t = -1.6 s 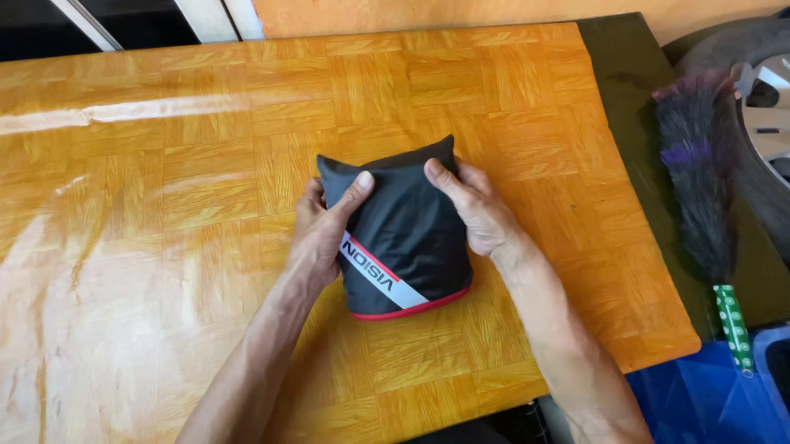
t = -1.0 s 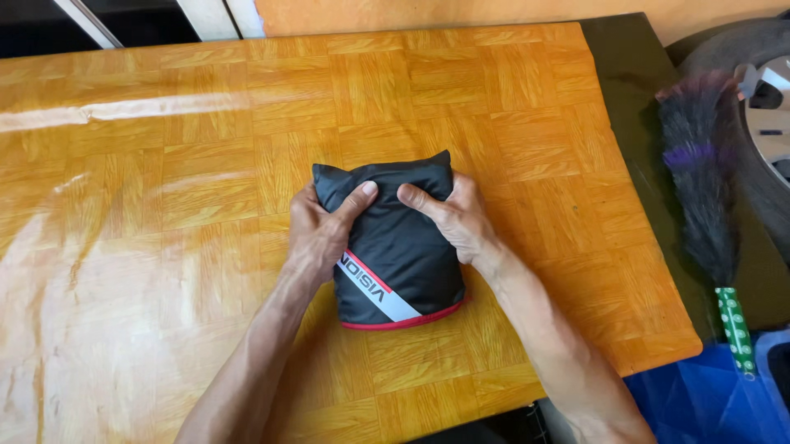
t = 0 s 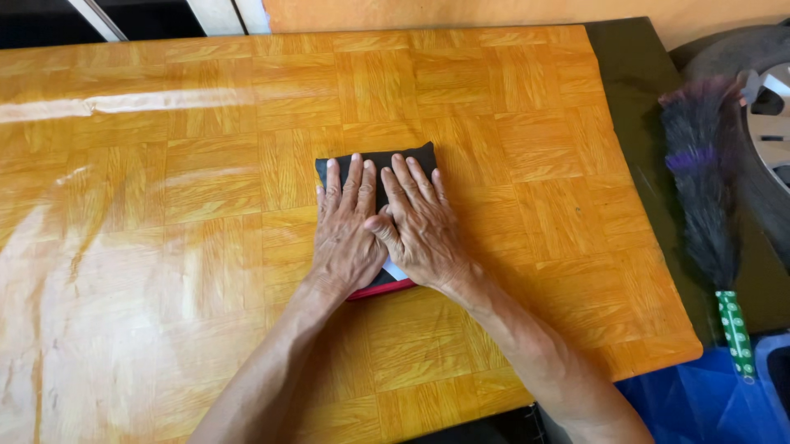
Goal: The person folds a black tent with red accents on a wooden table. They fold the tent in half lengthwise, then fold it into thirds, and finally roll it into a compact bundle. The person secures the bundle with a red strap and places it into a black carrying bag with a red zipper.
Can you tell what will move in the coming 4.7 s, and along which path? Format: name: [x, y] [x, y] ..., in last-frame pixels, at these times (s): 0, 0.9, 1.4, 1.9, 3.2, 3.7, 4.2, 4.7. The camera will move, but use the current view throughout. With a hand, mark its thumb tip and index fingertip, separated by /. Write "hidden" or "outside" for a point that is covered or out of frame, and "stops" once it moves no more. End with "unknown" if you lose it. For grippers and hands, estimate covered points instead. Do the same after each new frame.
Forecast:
black VISION pouch with red zipper: [381, 222] [378, 211] [376, 204] [383, 190] [384, 178] [372, 178] [369, 179] [383, 154]
left hand: [393, 215]/[374, 166] [383, 198]/[366, 154] [372, 185]/[350, 145] [385, 286]/[370, 173] [344, 240]/[361, 212] [362, 233]/[381, 223] [382, 227]/[396, 222] [403, 208]/[391, 198]
right hand: [365, 223]/[383, 171] [363, 208]/[393, 156] [366, 206]/[383, 154] [372, 252]/[366, 190] [390, 235]/[371, 196] [395, 215]/[377, 187] [400, 216]/[390, 182] [404, 206]/[453, 119]

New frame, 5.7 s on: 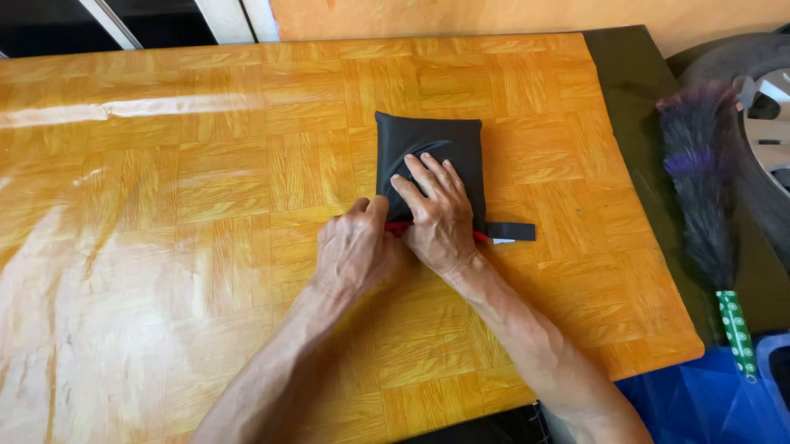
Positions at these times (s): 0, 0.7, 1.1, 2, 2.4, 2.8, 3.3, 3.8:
black VISION pouch with red zipper: [430, 176] [415, 182] [389, 180] [381, 187] [342, 187] [353, 186] [372, 194] [403, 222]
left hand: [381, 237]/[376, 228] [404, 232]/[407, 237] [400, 228]/[408, 224] [403, 234]/[418, 192] [372, 224]/[377, 193] [377, 228]/[388, 196] [366, 195]/[298, 159] [387, 189]/[377, 179]
right hand: [410, 205]/[394, 178] [416, 208]/[402, 174] [405, 241]/[392, 184] [420, 242]/[409, 165] [412, 227]/[411, 220] [415, 239]/[423, 235] [426, 159]/[419, 169] [428, 153]/[421, 176]

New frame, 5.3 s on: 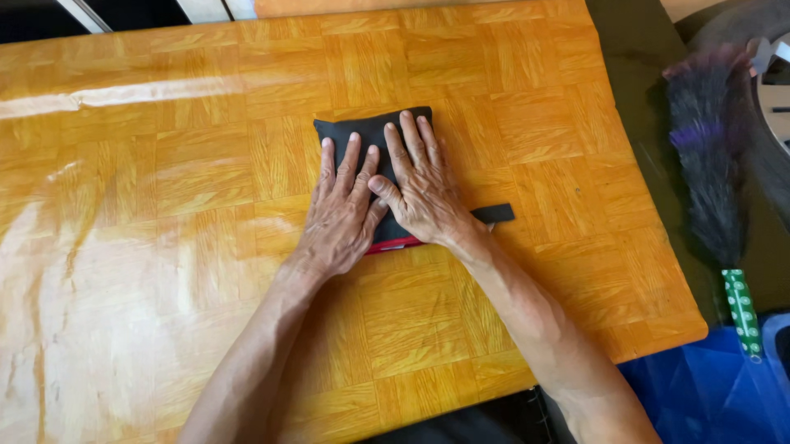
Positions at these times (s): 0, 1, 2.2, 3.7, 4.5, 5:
black VISION pouch with red zipper: [380, 183] [316, 152] stops
left hand: [386, 199]/[377, 148] [360, 178]/[292, 143] [354, 221]/[364, 218] [359, 227]/[359, 224] stops
right hand: [371, 182]/[387, 129] [352, 237]/[384, 222] [372, 228]/[379, 226] [376, 222]/[387, 224] stops

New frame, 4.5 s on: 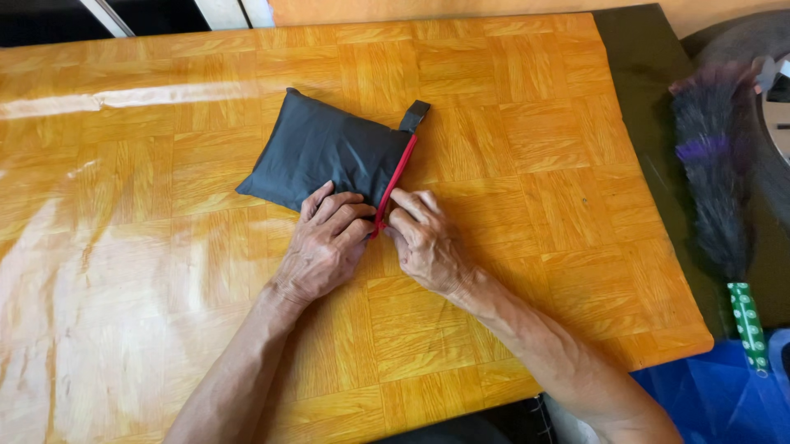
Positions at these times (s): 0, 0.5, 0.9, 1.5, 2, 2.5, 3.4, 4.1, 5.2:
black VISION pouch with red zipper: [328, 158] [328, 157] [329, 156] [328, 156] [329, 159] [319, 180] [317, 182] [320, 183] [311, 196]
left hand: [369, 230]/[371, 230] [369, 229]/[371, 230] [369, 229]/[371, 229] [369, 230]/[370, 235] [369, 235]/[368, 241] [364, 255]/[367, 248] [360, 257]/[364, 250] [361, 262]/[365, 253] [368, 243]/[374, 191]
right hand: [386, 227]/[397, 229] [386, 226]/[398, 230] [387, 229]/[393, 229] [396, 220]/[393, 221] [398, 213]/[396, 214] [393, 225]/[388, 225] [389, 215]/[393, 221] [395, 205]/[399, 208] [392, 210]/[397, 217]

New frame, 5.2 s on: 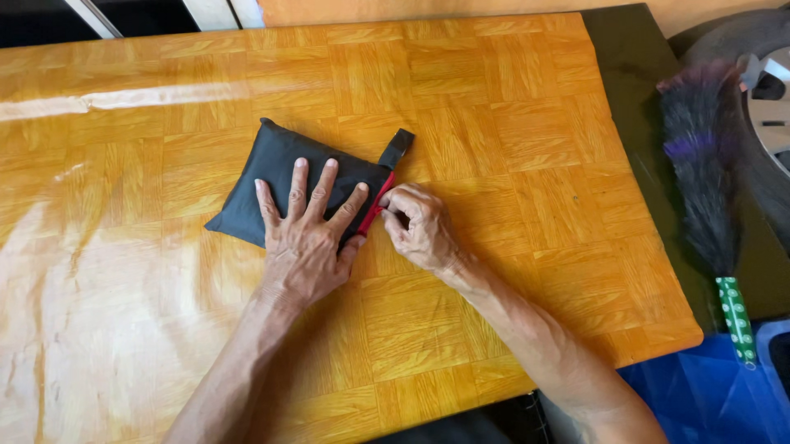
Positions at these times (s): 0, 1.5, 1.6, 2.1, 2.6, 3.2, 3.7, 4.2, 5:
black VISION pouch with red zipper: [302, 196] [297, 197] [301, 197] [335, 223] [365, 240] [373, 252] [377, 255] [381, 249] [383, 228]
left hand: [360, 243]/[365, 190] [328, 265]/[355, 209] [329, 266]/[357, 214] [376, 284]/[383, 241] [348, 220]/[264, 171] [360, 215]/[353, 206] [369, 220]/[357, 215] [369, 225]/[358, 214] [363, 218]/[352, 205]
right hand: [383, 210]/[389, 217] [399, 205]/[405, 212] [401, 210]/[407, 218] [442, 186]/[447, 180] [406, 183]/[404, 177] [397, 173]/[389, 196] [402, 185]/[406, 193] [408, 163]/[414, 180] [406, 191]/[402, 176]

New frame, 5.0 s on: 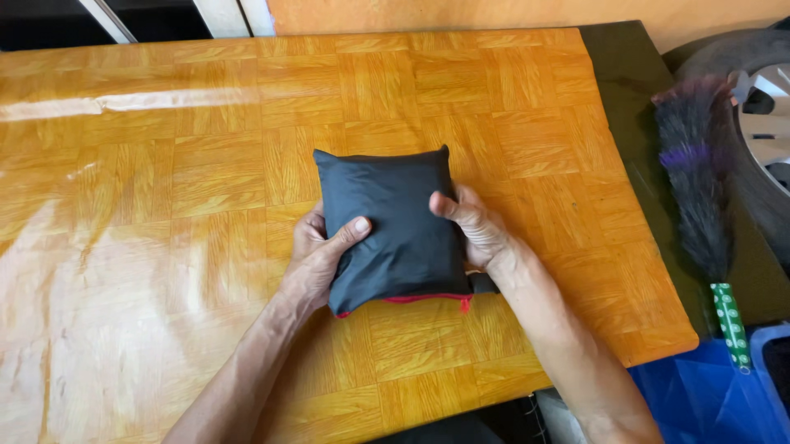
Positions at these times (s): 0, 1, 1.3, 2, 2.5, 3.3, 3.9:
black VISION pouch with red zipper: [391, 228] [389, 238] [385, 249] [367, 230] [361, 220] [387, 243] [381, 250]
left hand: [373, 218]/[362, 206] [315, 192]/[338, 212] [352, 184]/[352, 209] [312, 180]/[328, 206] [349, 192]/[322, 196] [392, 216]/[362, 211] [347, 186]/[352, 211]
right hand: [415, 193]/[410, 179] [382, 213]/[403, 168] [424, 177]/[414, 202] [381, 239]/[383, 197] [371, 227]/[378, 193] [435, 176]/[424, 210] [431, 181]/[429, 214]

